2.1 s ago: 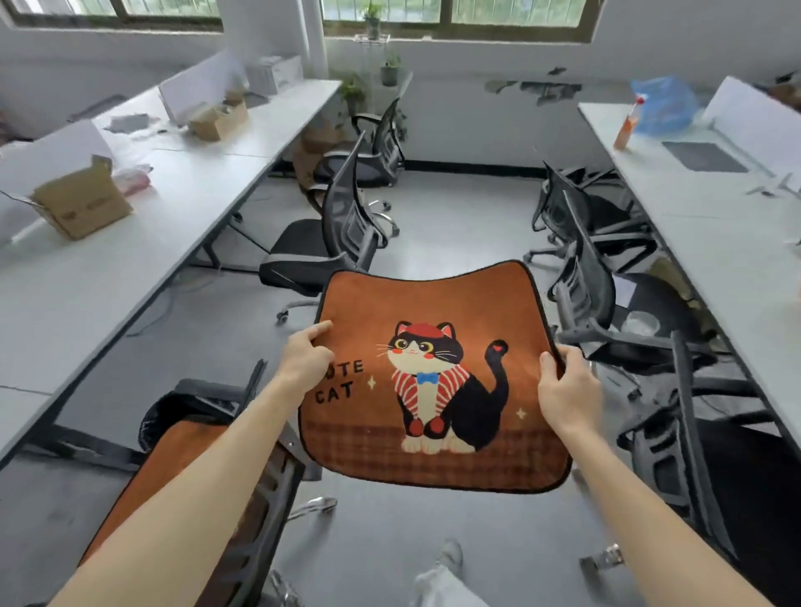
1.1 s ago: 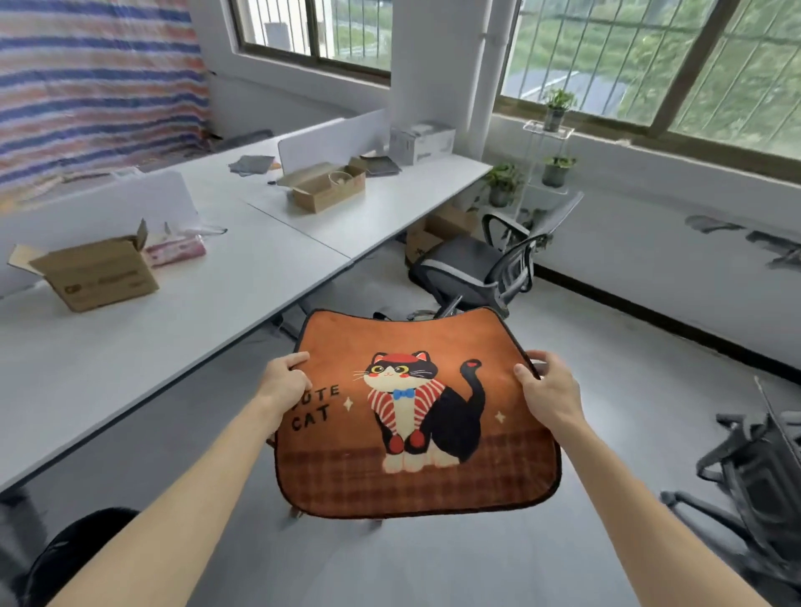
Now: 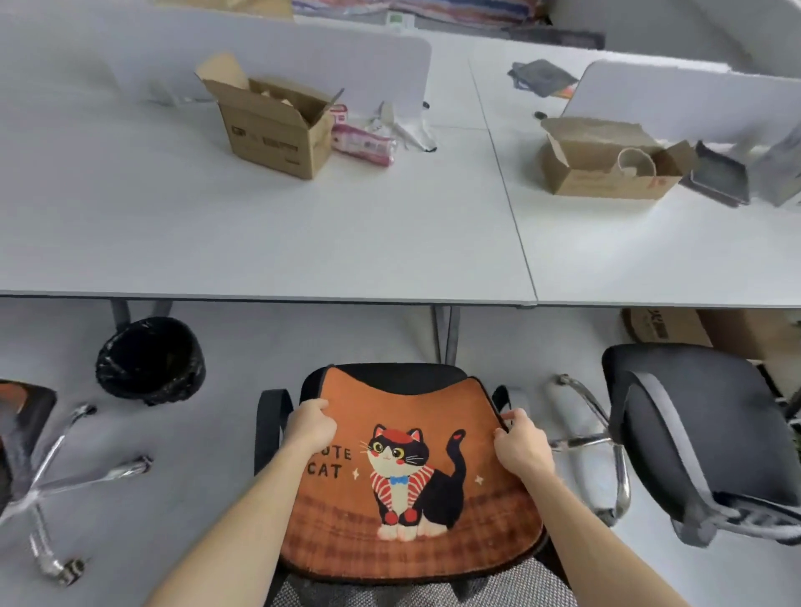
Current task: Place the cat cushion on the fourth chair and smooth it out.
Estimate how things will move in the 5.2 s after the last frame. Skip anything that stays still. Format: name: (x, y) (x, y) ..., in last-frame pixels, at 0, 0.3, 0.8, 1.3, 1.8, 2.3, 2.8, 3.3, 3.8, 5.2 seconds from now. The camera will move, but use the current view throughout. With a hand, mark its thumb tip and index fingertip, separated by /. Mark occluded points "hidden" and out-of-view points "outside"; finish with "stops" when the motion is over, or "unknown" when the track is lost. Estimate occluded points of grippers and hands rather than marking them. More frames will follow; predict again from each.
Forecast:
orange cat cushion: (408, 476) (401, 422) (395, 446) stops
left hand: (314, 427)/(323, 398) (320, 423)/(319, 391) (324, 463)/(324, 431) (325, 461)/(326, 427) (324, 453)/(325, 421) (325, 450)/(323, 415) (328, 450)/(324, 416) (379, 393)/(373, 366) (377, 392)/(367, 363) (380, 514)/(352, 455)
right hand: (500, 428)/(503, 415) (481, 409)/(484, 398) (473, 444)/(475, 436) (472, 447)/(478, 441) (472, 451)/(476, 437) (472, 452)/(477, 436) (471, 454)/(478, 440) (401, 384)/(409, 365) (403, 386)/(427, 363) (421, 466)/(451, 453)

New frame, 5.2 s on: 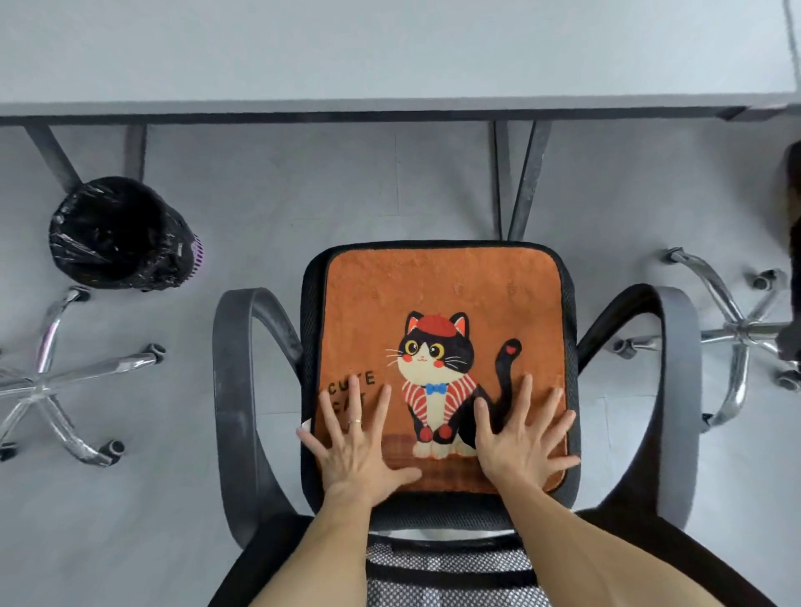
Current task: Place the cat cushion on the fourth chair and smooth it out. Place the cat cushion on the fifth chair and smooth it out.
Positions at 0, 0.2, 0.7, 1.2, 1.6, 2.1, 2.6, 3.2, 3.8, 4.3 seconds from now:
left hand: (424, 467)/(380, 382) (419, 472)/(378, 387) (403, 453)/(386, 427) outside unknown
right hand: (486, 401)/(532, 380) (484, 401)/(530, 381) (505, 433)/(523, 418) unknown

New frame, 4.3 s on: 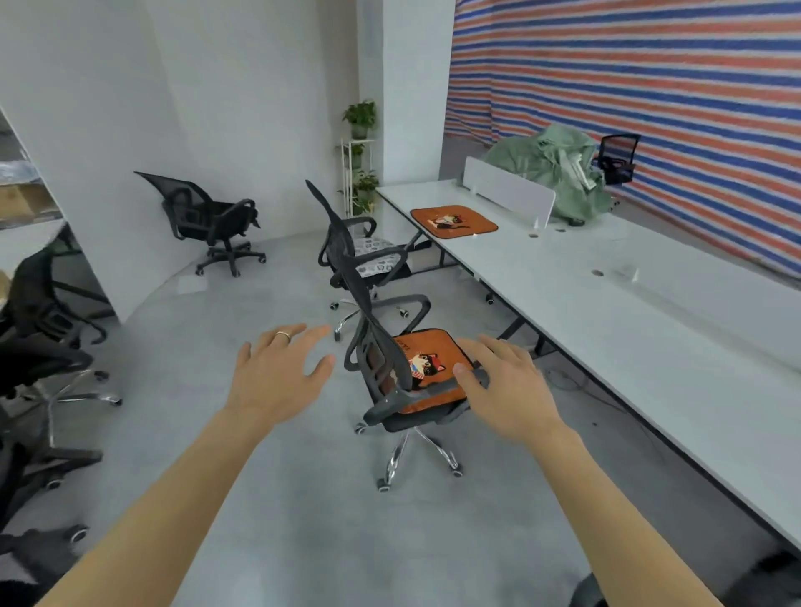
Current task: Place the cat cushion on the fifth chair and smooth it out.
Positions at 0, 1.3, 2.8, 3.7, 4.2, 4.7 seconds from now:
orange cat cushion: (453, 221) (453, 221) (450, 221) (403, 217) (386, 208) (346, 278)
left hand: (329, 355)/(327, 326) (337, 179)/(343, 176) (426, 214)/(427, 209) (390, 196)/(397, 199) (397, 184)/(399, 186) (386, 243)/(384, 237)
right hand: (460, 366)/(459, 337) (372, 187)/(381, 184) (458, 223)/(474, 228) (417, 219)/(428, 218) (379, 203)/(390, 193) (313, 284)/(310, 277)

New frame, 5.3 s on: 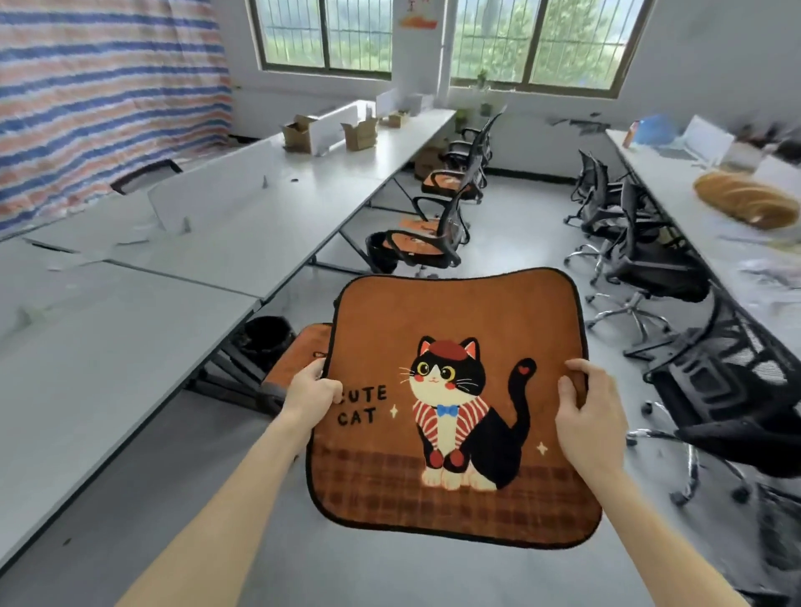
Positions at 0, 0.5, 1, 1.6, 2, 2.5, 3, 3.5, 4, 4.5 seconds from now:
orange cat cushion: (453, 407) (509, 299) (534, 221) (548, 164) (564, 144) (557, 130) (553, 121) (546, 110) (528, 97) (516, 96)
left hand: (336, 397)/(347, 361) (435, 284)/(438, 272) (476, 217)/(479, 213) (510, 143)/(507, 152) (529, 126)/(525, 136) (526, 120)/(518, 130) (527, 113)/(521, 118) (524, 104)/(520, 111) (511, 90)/(507, 97) (497, 91)/(491, 95)
right hand: (567, 381)/(568, 366) (583, 295)/(586, 289) (585, 217)/(599, 212) (594, 159)/(599, 169) (604, 137)/(607, 144) (589, 121)/(587, 127) (581, 120)/(581, 126) (564, 106)/(564, 110) (545, 97)/(544, 97) (529, 90)/(529, 91)

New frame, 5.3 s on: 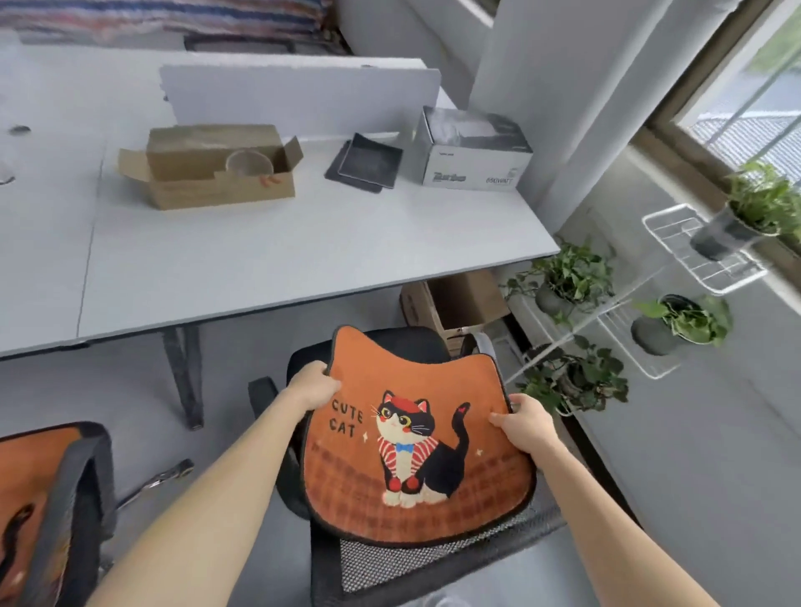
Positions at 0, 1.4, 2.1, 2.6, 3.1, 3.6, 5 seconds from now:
orange cat cushion: (416, 444) (382, 403) stops
left hand: (337, 383)/(335, 387) (317, 417)/(311, 416) (321, 425)/(310, 400) (316, 423)/(307, 393) (315, 420)/(308, 391) (333, 401)/(324, 378) (350, 418)/(337, 397)
right hand: (488, 414)/(507, 398) (443, 388)/(445, 374) (432, 391)/(435, 376) (432, 390)/(436, 374) (432, 389)/(436, 374) (422, 384)/(424, 370) (407, 395)/(415, 372)

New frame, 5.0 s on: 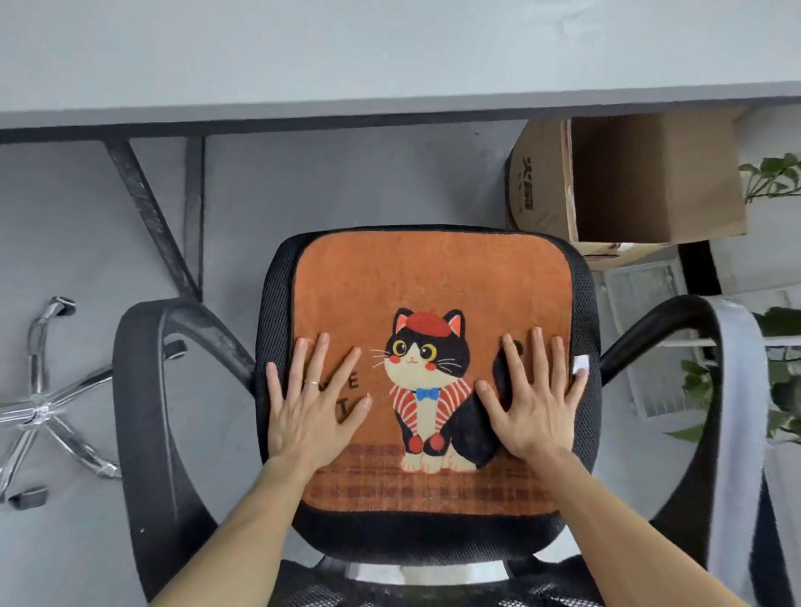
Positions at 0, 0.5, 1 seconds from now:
left hand: (362, 398)/(348, 350) (388, 516)/(378, 418) (389, 517)/(376, 419)
right hand: (484, 380)/(513, 336) (442, 483)/(490, 389) (470, 513)/(499, 406)

